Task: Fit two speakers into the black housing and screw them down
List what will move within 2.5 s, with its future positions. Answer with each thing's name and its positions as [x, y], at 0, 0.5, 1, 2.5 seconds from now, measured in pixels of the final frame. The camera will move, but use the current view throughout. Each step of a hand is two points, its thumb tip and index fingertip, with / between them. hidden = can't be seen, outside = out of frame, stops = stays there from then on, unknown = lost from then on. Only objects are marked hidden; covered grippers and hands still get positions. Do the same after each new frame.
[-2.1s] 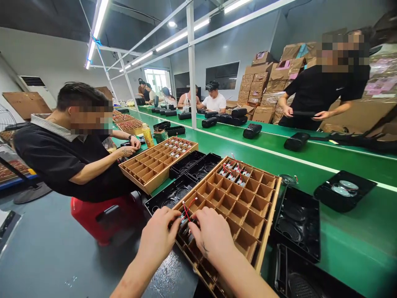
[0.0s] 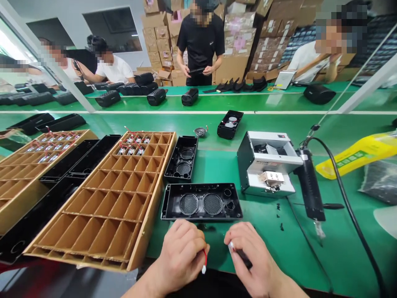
round silver speaker with red wire: [168, 237] [193, 236] [178, 233] [192, 202]
round silver speaker with red wire: [231, 250] [243, 248] [261, 236] [213, 201]
left hand: [201, 240]/[205, 249] [194, 247]/[189, 223] [166, 247]/[178, 220] [187, 205]/[191, 203]
right hand: [235, 252]/[234, 256] [249, 262]/[241, 236] [270, 249]/[259, 217] [215, 201]/[215, 192]

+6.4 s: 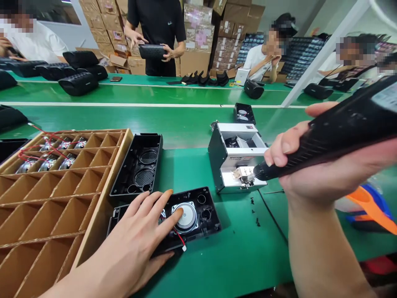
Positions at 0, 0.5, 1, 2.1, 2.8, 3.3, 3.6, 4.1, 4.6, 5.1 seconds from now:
black plastic speaker housing: [171, 221] [181, 229] stops
black corded electric screwdriver: [338, 132] [335, 154] [273, 180] [239, 152] [224, 163] [383, 119] [360, 131] [288, 144] [234, 154] [186, 163]
left hand: [166, 239]/[181, 213] [181, 260]/[193, 221] [172, 259]/[191, 226] [169, 252]/[192, 223] [174, 253]/[192, 223] [149, 258]/[189, 227] [146, 257]/[186, 228] [141, 266]/[188, 229] [159, 274]/[187, 227] [162, 271]/[189, 226]

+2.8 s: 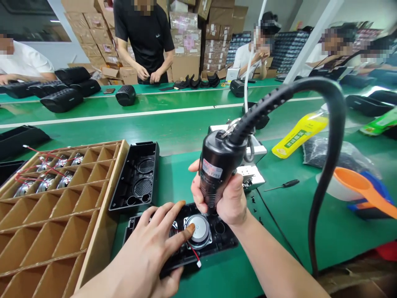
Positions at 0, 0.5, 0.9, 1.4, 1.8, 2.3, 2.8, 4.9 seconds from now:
black corded electric screwdriver: [216, 170] [354, 117] [336, 130] [271, 148] [221, 162] [176, 174] [164, 182] hidden
left hand: [178, 263]/[194, 230] [154, 271]/[191, 235] [151, 271]/[189, 236] [146, 281]/[190, 236] [165, 287]/[189, 235] [168, 283]/[191, 234] [167, 282]/[190, 234] [152, 274]/[171, 238]

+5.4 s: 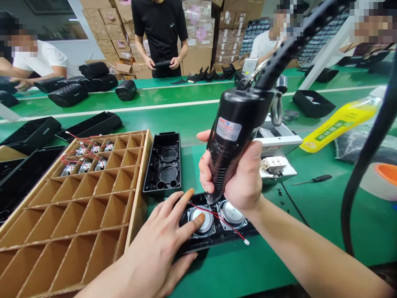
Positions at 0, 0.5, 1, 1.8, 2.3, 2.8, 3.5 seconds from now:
black corded electric screwdriver: [231, 141] [221, 150] [211, 158] outside [324, 131] [168, 182] [171, 160]
left hand: [184, 246]/[204, 218] [184, 246]/[203, 218] [184, 243]/[204, 217] [177, 246]/[202, 220] [162, 252]/[195, 225] [169, 269]/[196, 224] [169, 263]/[198, 223]
right hand: [263, 135]/[197, 139] [250, 149]/[200, 163] [239, 158]/[195, 171] unknown

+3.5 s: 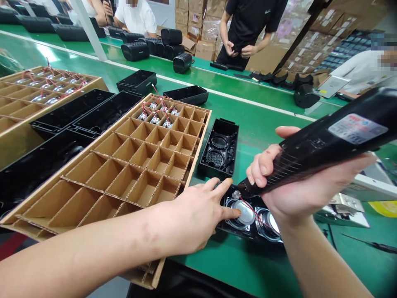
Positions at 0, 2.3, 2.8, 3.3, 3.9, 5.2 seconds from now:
black corded electric screwdriver: [323, 145] hidden outside outside outside outside
left hand: [209, 228]/[242, 211] [249, 248]/[285, 222] [268, 253]/[273, 244] [271, 227]/[282, 228] [277, 234]/[278, 229] [256, 217]/[275, 222]

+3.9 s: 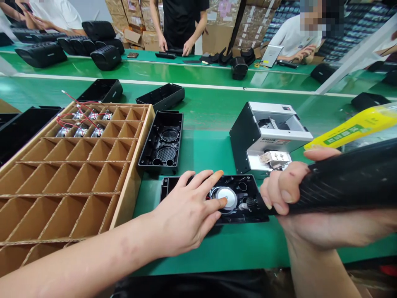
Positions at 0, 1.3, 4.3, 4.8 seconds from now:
black corded electric screwdriver: [344, 182] outside [271, 230] hidden
left hand: [218, 212]/[225, 205] [198, 204]/[220, 200] [209, 232]/[222, 200] [207, 235]/[220, 202]

